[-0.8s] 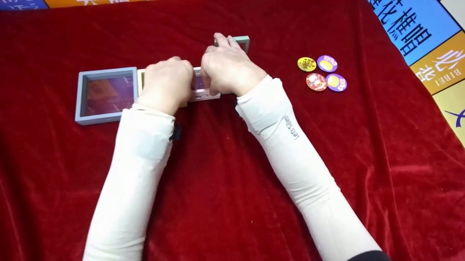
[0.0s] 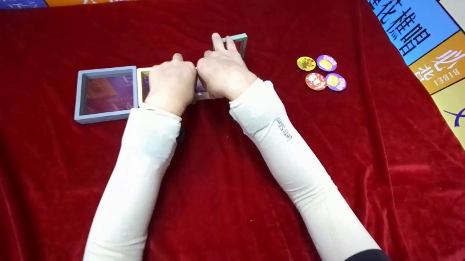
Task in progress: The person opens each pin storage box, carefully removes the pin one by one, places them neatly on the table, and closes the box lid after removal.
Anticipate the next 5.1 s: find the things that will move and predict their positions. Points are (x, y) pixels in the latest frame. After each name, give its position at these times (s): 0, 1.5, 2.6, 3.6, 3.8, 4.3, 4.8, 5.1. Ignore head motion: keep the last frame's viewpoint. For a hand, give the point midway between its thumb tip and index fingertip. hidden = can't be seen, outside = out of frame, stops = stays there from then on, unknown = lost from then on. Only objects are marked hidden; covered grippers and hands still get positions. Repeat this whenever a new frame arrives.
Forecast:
small green display box: (235, 60) (235, 72) (233, 74) stops
left hand: (194, 85) (196, 86) (212, 89) (241, 103) (241, 104) (238, 106) (231, 110) (200, 92)
right hand: (215, 81) (237, 37) (235, 42) (238, 48) (239, 55) (240, 70) (241, 76) (241, 78)

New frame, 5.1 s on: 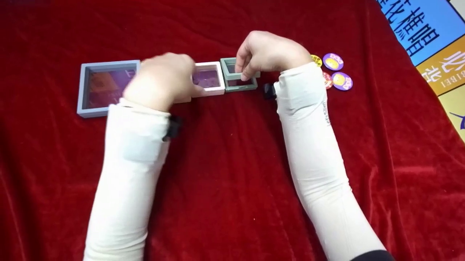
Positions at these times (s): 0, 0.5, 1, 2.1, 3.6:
left hand: (206, 90) (196, 91) (198, 89) (147, 78) unknown
right hand: (247, 75) (248, 79) (247, 83) (233, 72) unknown

